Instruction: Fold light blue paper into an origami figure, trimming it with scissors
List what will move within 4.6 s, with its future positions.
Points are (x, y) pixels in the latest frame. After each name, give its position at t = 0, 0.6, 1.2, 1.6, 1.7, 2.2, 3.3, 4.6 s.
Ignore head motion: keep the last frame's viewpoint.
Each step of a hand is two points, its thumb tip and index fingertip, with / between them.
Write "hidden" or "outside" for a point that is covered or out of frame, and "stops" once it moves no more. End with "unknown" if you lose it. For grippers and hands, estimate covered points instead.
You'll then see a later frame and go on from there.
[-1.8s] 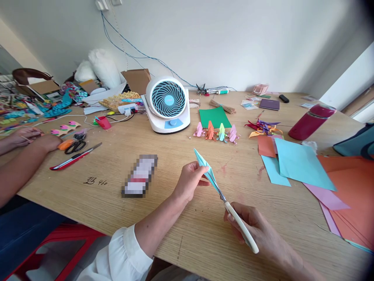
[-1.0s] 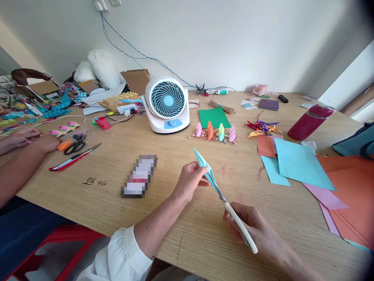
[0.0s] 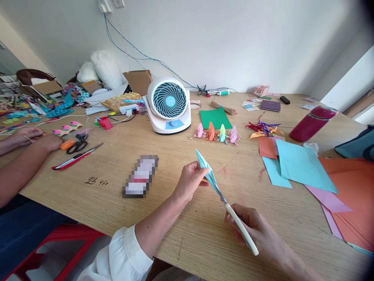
right hand: (224, 217)/(230, 229) (224, 215)/(229, 228) (224, 218)/(229, 229) (224, 217)/(229, 229) (225, 216)/(228, 228) (225, 218)/(229, 230) (225, 218)/(228, 227) (231, 212)/(232, 222)

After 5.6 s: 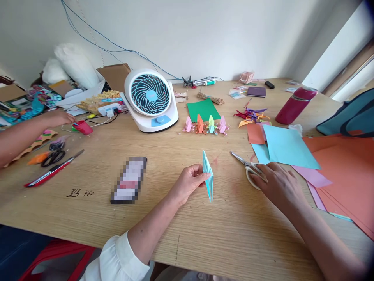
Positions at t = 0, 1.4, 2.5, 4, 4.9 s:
light blue origami figure: (208, 176) (219, 186) (218, 184) (214, 189) (212, 189)
left hand: (214, 174)/(206, 177) (224, 183)/(217, 187) (223, 182)/(216, 185) unknown
right hand: (254, 172)/(256, 169) (224, 189)/(225, 187) (226, 187)/(224, 181) (221, 187)/(219, 188) (222, 187)/(222, 190)

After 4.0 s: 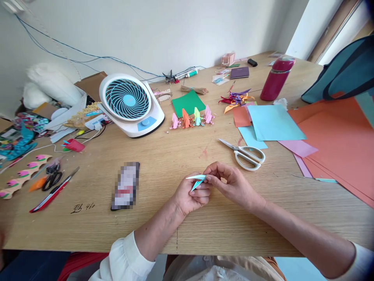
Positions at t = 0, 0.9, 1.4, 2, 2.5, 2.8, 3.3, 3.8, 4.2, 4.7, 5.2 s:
light blue origami figure: (199, 180) (199, 181) (202, 178) (211, 180) (210, 181) (210, 180) (213, 181) stops
right hand: (206, 176)/(205, 179) (207, 176)/(208, 180) (210, 174)/(209, 176) (210, 172)/(214, 174) (211, 173)/(214, 171) (212, 171)/(218, 171) (219, 178)/(224, 182) (217, 172)/(225, 178) (219, 178)/(219, 180) (222, 175)/(225, 179) (222, 176)/(225, 180)

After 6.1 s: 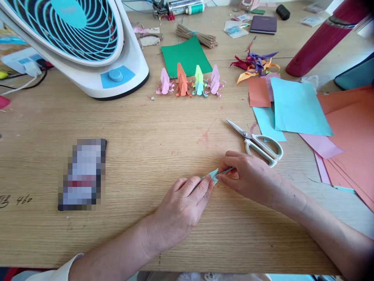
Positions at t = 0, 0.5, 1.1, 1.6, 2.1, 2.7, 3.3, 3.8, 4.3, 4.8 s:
left hand: (204, 200)/(214, 184) (205, 201)/(215, 183) (207, 198)/(215, 185) (205, 199)/(214, 184) (203, 199)/(214, 186) (207, 199)/(215, 184) (208, 198)/(216, 184) (213, 194)/(217, 185) (211, 194)/(220, 183) (212, 191)/(223, 179)
right hand: (221, 174)/(224, 176) (220, 172)/(223, 178) (217, 174)/(220, 178) (220, 176)/(218, 181) (233, 188)/(224, 190) (234, 188)/(226, 188) (240, 190)/(226, 187) (245, 191)/(238, 193) (248, 190)/(237, 192) (243, 191)/(240, 193)

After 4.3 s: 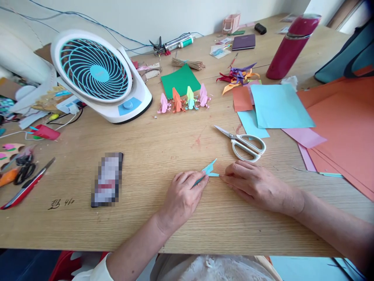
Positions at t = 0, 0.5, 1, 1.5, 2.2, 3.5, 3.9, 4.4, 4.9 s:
light blue origami figure: (208, 170) (209, 169) (209, 169) (209, 169) (208, 170) (207, 184) (215, 186) (213, 178) (213, 177)
left hand: (204, 188)/(211, 179) (205, 186)/(213, 175) (207, 187)/(214, 177) (207, 187)/(216, 177) (209, 187)/(216, 178) (200, 186)/(209, 184) (204, 190)/(215, 186) (207, 194)/(218, 188) (207, 193)/(218, 187)
right hand: (232, 182)/(226, 185) (229, 183)/(230, 187) (229, 184)/(229, 186) (234, 185)/(235, 187) (224, 187)/(222, 186) (219, 182)/(218, 181) (216, 182)/(211, 182) (221, 186)/(218, 186) (224, 187)/(218, 186)

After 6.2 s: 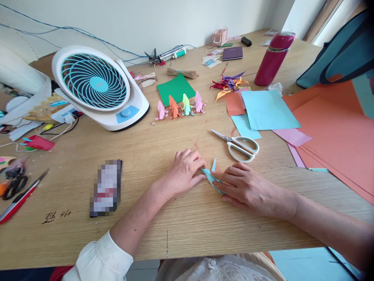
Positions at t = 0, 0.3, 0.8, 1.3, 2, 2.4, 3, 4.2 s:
left hand: (205, 177)/(204, 170) (207, 175)/(203, 172) (207, 173)/(208, 177) (204, 175)/(206, 176) (206, 173)/(207, 177) (206, 173)/(206, 176) (207, 176)/(209, 178) (208, 179)/(210, 180)

